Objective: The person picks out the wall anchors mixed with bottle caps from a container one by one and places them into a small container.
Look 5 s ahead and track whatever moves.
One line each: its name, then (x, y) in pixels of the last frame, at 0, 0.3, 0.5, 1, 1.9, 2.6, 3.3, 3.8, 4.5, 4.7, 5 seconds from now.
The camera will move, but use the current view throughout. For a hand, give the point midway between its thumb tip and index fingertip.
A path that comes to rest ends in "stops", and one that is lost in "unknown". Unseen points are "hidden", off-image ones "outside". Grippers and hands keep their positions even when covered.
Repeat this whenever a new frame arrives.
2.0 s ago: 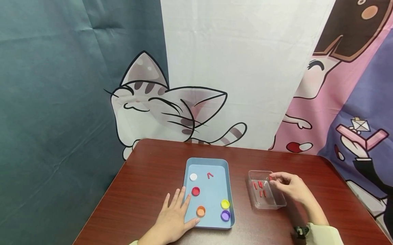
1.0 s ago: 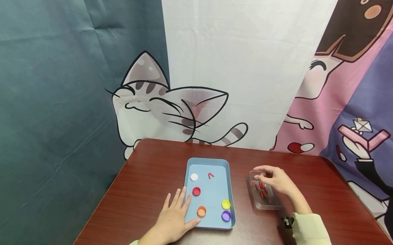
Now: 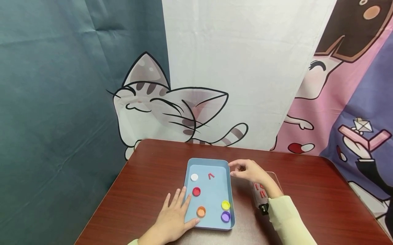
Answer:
red wall anchor: (212, 175) (212, 175) (212, 175) (212, 175) (212, 175) (212, 175) (213, 174) (214, 173) (218, 171) (221, 170) (226, 169)
right hand: (230, 172) (223, 173) (219, 173) (215, 175) (211, 177) (212, 178) (212, 178) (214, 176) (218, 174) (221, 172) (226, 172)

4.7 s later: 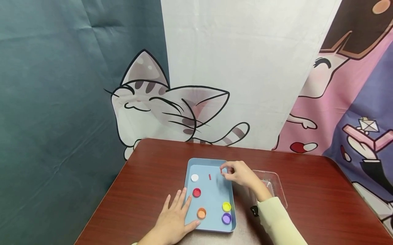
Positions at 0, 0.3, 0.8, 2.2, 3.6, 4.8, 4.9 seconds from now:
red wall anchor: (222, 171) (227, 170) (239, 172) (272, 179) hidden hidden hidden
right hand: (222, 173) (227, 173) (240, 176) (275, 182) (249, 176) (220, 176) (219, 176)

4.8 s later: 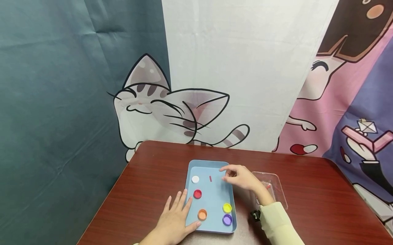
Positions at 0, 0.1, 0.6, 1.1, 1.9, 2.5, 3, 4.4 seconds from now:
red wall anchor: (211, 178) (211, 178) (211, 178) (211, 178) (211, 179) (212, 178) (214, 173) (262, 182)
right hand: (221, 177) (220, 177) (214, 178) (210, 179) (209, 181) (211, 180) (213, 175) (262, 186)

